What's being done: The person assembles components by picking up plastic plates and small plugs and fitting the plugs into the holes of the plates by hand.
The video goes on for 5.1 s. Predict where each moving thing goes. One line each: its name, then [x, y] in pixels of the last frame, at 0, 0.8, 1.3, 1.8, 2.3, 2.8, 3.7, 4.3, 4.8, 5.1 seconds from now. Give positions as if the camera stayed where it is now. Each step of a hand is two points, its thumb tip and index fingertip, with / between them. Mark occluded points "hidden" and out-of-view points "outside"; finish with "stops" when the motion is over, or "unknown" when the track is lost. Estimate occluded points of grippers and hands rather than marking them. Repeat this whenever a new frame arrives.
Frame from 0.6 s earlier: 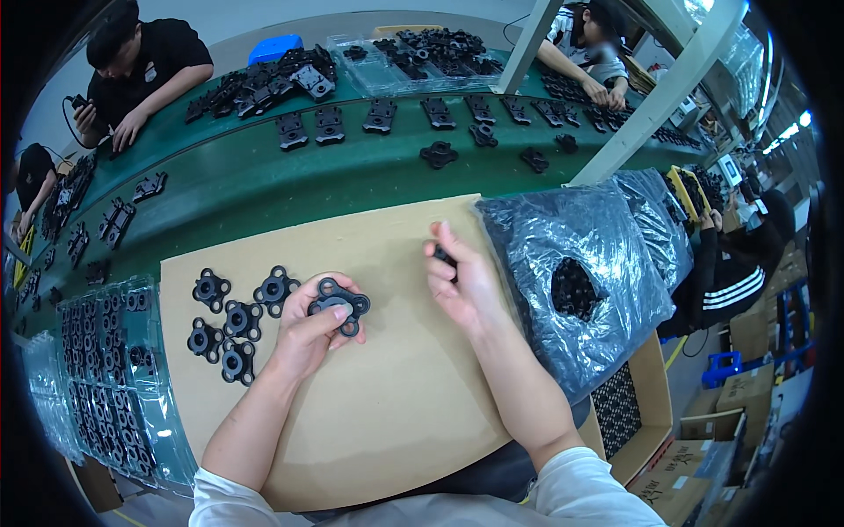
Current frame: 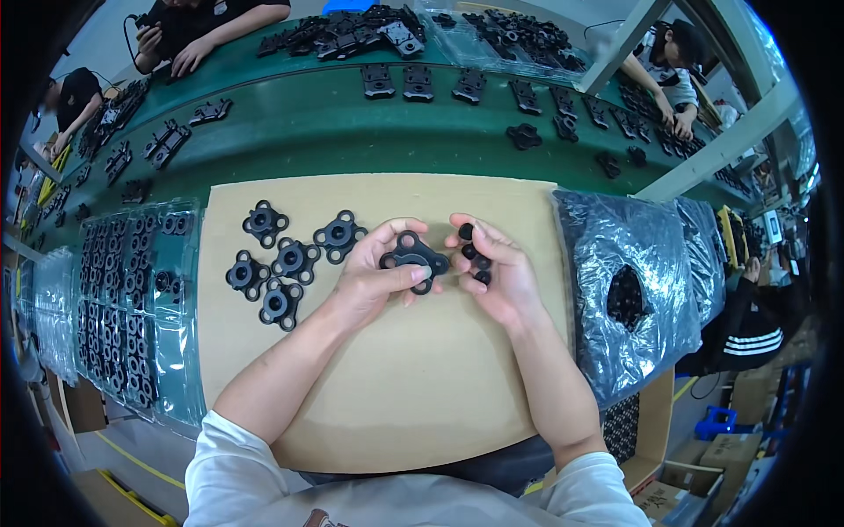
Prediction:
black four-lobed plastic plate: [414, 262] [433, 269] [423, 267] [426, 259] [430, 253] [429, 259] [422, 250] [428, 253] stops
handful of small black plugs: [475, 256] [478, 257] [479, 258] [471, 283] [476, 282] [473, 282] [479, 258] [470, 279] hidden hidden
right hand: [478, 227]/[460, 218] [449, 252]/[436, 256] [482, 232]/[473, 220] [462, 241]/[450, 230] [465, 241]/[450, 235] [459, 242]/[447, 246] [486, 228]/[468, 221] [459, 244]/[445, 234] [448, 246]/[436, 235] [456, 240]/[452, 220]

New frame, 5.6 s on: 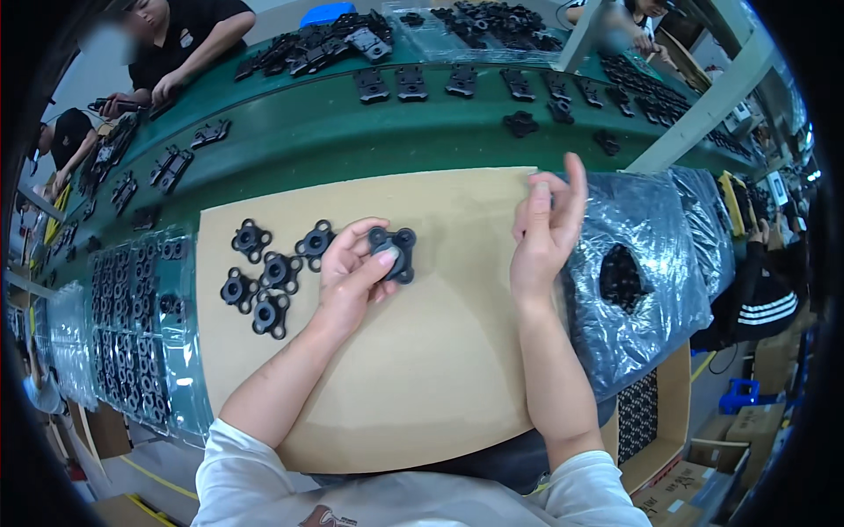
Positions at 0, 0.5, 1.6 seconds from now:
black four-lobed plastic plate: [392, 254] [389, 259] [503, 127]
left hand: [376, 262]/[374, 229] [388, 270]/[384, 237] [312, 258]/[299, 242]
right hand: [520, 193]/[544, 163] [404, 258]/[395, 250] [715, 225]/[695, 210]

